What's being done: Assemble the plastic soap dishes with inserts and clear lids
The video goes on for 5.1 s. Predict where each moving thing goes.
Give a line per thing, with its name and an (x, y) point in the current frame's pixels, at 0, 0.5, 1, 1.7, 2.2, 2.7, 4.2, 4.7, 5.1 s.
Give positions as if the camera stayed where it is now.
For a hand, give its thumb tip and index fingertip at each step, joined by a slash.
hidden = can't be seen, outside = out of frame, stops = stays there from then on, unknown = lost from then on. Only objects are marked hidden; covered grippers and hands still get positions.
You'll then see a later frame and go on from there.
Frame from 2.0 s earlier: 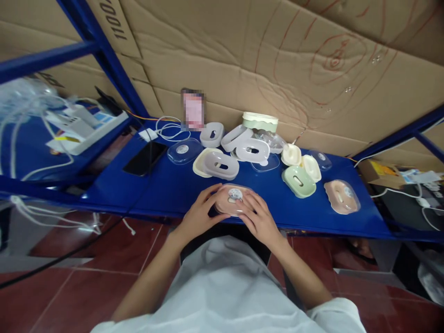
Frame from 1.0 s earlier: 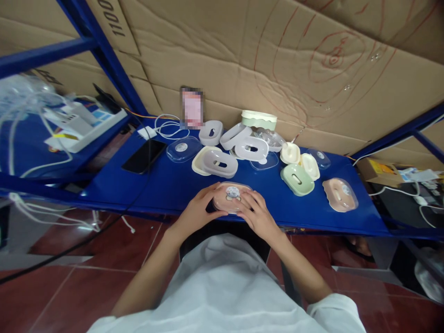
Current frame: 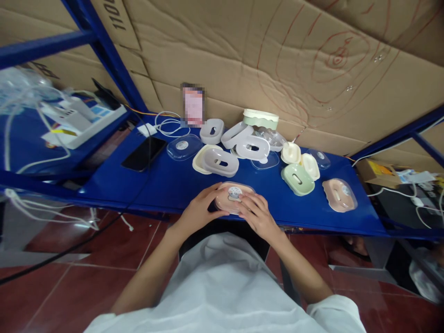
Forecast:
pink soap dish: (233, 199) (233, 197) (233, 196) (317, 165) (344, 172) stops
clear lid with sticker: (234, 195) (234, 194) (234, 193) (319, 162) (346, 169) stops
green soap dish: (298, 179) (298, 179) (298, 179) (298, 179) (298, 179) (289, 181) (265, 183) (254, 194) (251, 198)
lavender soap dish: (221, 162) (221, 162) (221, 162) (221, 162) (225, 166) (231, 183) (218, 179) stops
left hand: (227, 211)/(225, 190) (228, 211)/(224, 190) (228, 210)/(225, 190) (222, 200)/(221, 180) (220, 187)/(224, 177) (227, 197)/(230, 192) (246, 210)/(248, 203) (241, 210)/(245, 202) (241, 211)/(242, 208)
right hand: (242, 213)/(233, 205) (241, 212)/(232, 201) (241, 211)/(233, 201) (308, 179)/(331, 162) (342, 162)/(348, 167) (284, 194)/(283, 185) (269, 198)/(263, 189) (257, 214)/(253, 204) (265, 203)/(256, 195)

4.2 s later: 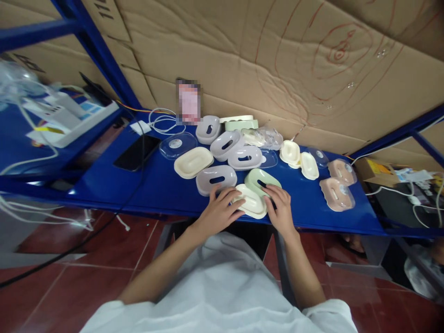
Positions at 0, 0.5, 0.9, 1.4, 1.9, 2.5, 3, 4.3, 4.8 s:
green soap dish: (263, 183) (252, 194) (248, 199) (247, 199) (247, 200) (244, 202) (244, 203) (360, 205) (360, 205)
clear lid with sticker: (268, 159) (268, 159) (268, 159) (278, 173) (277, 192) (246, 201) (247, 202) (362, 203) (362, 203)
lavender soap dish: (216, 179) (216, 179) (216, 179) (216, 179) (216, 179) (216, 179) (216, 179) (227, 187) (234, 166)
lavender soap dish: (245, 158) (245, 158) (245, 158) (245, 158) (245, 158) (245, 158) (245, 158) (245, 158) (259, 175)
left hand: (244, 211)/(245, 203) (239, 210)/(242, 203) (238, 212)/(240, 208) (238, 212)/(240, 209) (238, 212)/(240, 208) (236, 212)/(241, 196) (237, 212)/(241, 198) (220, 201)/(226, 196) (204, 189)/(209, 177)
right hand: (267, 198)/(261, 189) (254, 214)/(250, 205) (263, 203)/(254, 195) (287, 173)/(282, 172) (274, 202)/(277, 185) (248, 214)/(244, 196) (245, 216)/(243, 199) (321, 195)/(323, 183) (266, 188)/(267, 179)

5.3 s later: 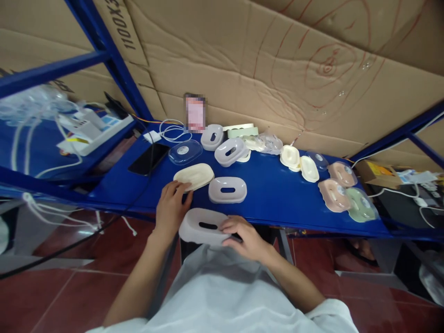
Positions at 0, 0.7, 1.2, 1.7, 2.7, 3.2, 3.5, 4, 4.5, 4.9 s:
lavender soap dish: (206, 227) (238, 193) (227, 196) (235, 194) stops
cream soap dish insert: (194, 177) (214, 198) (226, 198) (237, 195) stops
clear lid with sticker: hidden hidden hidden (271, 143) (269, 186) (277, 188) (286, 185) (309, 190) (261, 181) (242, 191)
clear lid with sticker: hidden hidden hidden hidden (270, 184) (272, 173) (276, 173) stops
left hand: (191, 191)/(192, 185) (205, 210)/(208, 203) (216, 211)/(221, 202) (227, 207)/(231, 199) (229, 206)/(233, 200) (229, 206)/(233, 199) (229, 206)/(233, 199) (229, 206)/(232, 199) (227, 205)/(229, 195) (227, 207)/(228, 186)
right hand: (222, 249)/(222, 237) (249, 214)/(244, 206) (238, 215)/(230, 207) (267, 171)/(262, 163) (279, 194)/(276, 183) (277, 184)/(286, 170) (290, 185)/(291, 175) (300, 194)/(318, 185) (258, 195)/(262, 184) (251, 205)/(250, 188)

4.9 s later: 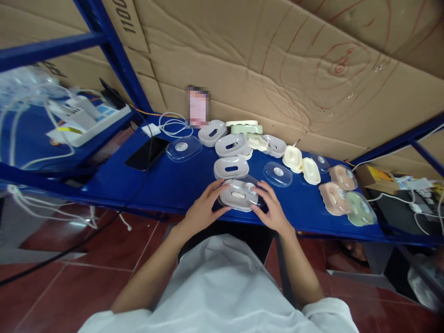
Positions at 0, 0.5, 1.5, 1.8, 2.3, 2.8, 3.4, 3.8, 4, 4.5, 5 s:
lavender soap dish: (231, 168) (231, 168) (231, 168) (233, 168) (237, 176) (233, 180) (247, 178) (249, 179) (246, 179) (237, 185) (239, 187)
lavender soap dish: (238, 195) (235, 196) (230, 199) (194, 189) (173, 174) stops
cream soap dish insert: (292, 157) (292, 157) (292, 157) (292, 157) (295, 157) (295, 157) (248, 179) (251, 180) (248, 180) (239, 185) hidden
clear lid with sticker: (244, 191) (236, 194) (231, 196) (195, 186) (173, 170) stops
clear lid with sticker: (277, 174) (277, 174) (277, 174) (277, 174) (277, 174) (277, 174) (277, 174) (277, 174) (277, 174) (270, 175) (240, 184)
left hand: (228, 207)/(229, 186) (228, 206)/(229, 186) (220, 210)/(218, 192) (187, 203)/(178, 185) (217, 196)/(220, 180) (223, 192)/(225, 186) (236, 187)/(239, 181) (238, 185)/(242, 181) (234, 188)/(238, 183) (230, 198)/(231, 188) (230, 198)/(229, 176)
right hand: (253, 206)/(252, 189) (246, 209)/(238, 195) (248, 207)/(246, 187) (238, 187)/(232, 171) (289, 169)/(288, 162) (291, 164)/(290, 165) (281, 182)/(280, 169) (258, 198)/(256, 184) (258, 195)/(255, 183) (275, 187)/(276, 176) (250, 201)/(244, 186)

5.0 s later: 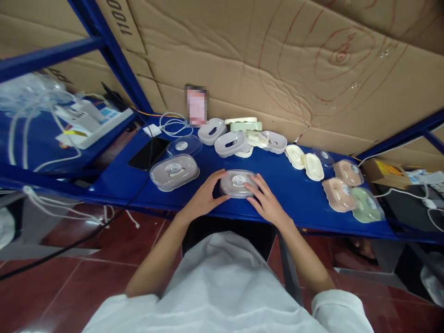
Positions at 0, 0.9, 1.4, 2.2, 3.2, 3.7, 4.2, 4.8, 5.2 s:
lavender soap dish: (239, 184) (216, 171) stops
lavender soap dish: (230, 142) (230, 142) (230, 143) (246, 187) (260, 165) (256, 167) (263, 156) (258, 159) (259, 163)
cream soap dish insert: (296, 156) (287, 167) (252, 193) (245, 199) hidden hidden hidden hidden hidden
clear lid with sticker: (239, 181) (216, 169) stops
clear lid with sticker: (183, 147) (183, 147) (183, 147) (183, 147) (186, 145) (233, 143) (262, 163) (257, 163) (259, 166)
left hand: (229, 196)/(228, 174) (221, 194)/(229, 182) (244, 206)/(252, 205) (240, 202)/(241, 192) (192, 154)/(188, 137) (240, 157)/(243, 139) (258, 177)/(263, 158) (257, 176)/(260, 158) (256, 179)/(259, 160)
right hand: (250, 198)/(243, 183) (275, 175)/(273, 166) (250, 153)/(242, 143) (249, 206)/(244, 196) (259, 182)/(254, 170) (259, 182)/(252, 175) (274, 174)/(276, 155) (266, 179)/(264, 161) (265, 186)/(260, 168)

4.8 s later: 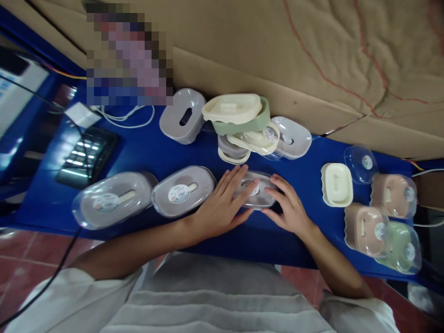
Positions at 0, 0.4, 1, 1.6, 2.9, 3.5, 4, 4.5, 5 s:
lavender soap dish: (184, 191) (184, 191) (182, 188) (182, 165) stops
lavender soap dish: (254, 190) (255, 189) (249, 191) (201, 207) (194, 218) (194, 218) (187, 221) (168, 206) (172, 194)
lavender soap dish: (184, 116) (184, 116) (184, 116) (184, 116) (191, 115) (256, 199) (245, 219) (245, 219) (252, 223)
cream soap dish insert: (232, 107) (232, 107) (232, 107) (232, 107) (256, 193) (256, 196) (252, 203) (248, 207) (244, 211)
green soap dish: (242, 120) (242, 120) (242, 120) (242, 120) (242, 120) (242, 120) (237, 118) (266, 184) (267, 192)
clear lid with sticker: (181, 191) (181, 191) (179, 189) (179, 163) stops
clear lid with sticker: (253, 190) (256, 190) (252, 190) (201, 206) (190, 218) (190, 218) (183, 220) (165, 205) (169, 191)
left hand: (249, 207)/(259, 182) (250, 208)/(258, 182) (187, 219)/(196, 205) (218, 230)/(226, 217) (192, 139)/(199, 129) (252, 217)/(259, 208) (201, 240)/(214, 233) (172, 233)/(171, 237) (239, 220)/(247, 206)
right hand: (263, 208)/(264, 187) (262, 210)/(257, 195) (262, 206)/(259, 193) (231, 171)/(223, 144) (268, 217)/(261, 211) (268, 215)/(264, 205) (250, 146)/(249, 121) (274, 208)/(271, 201) (279, 214)/(275, 208)

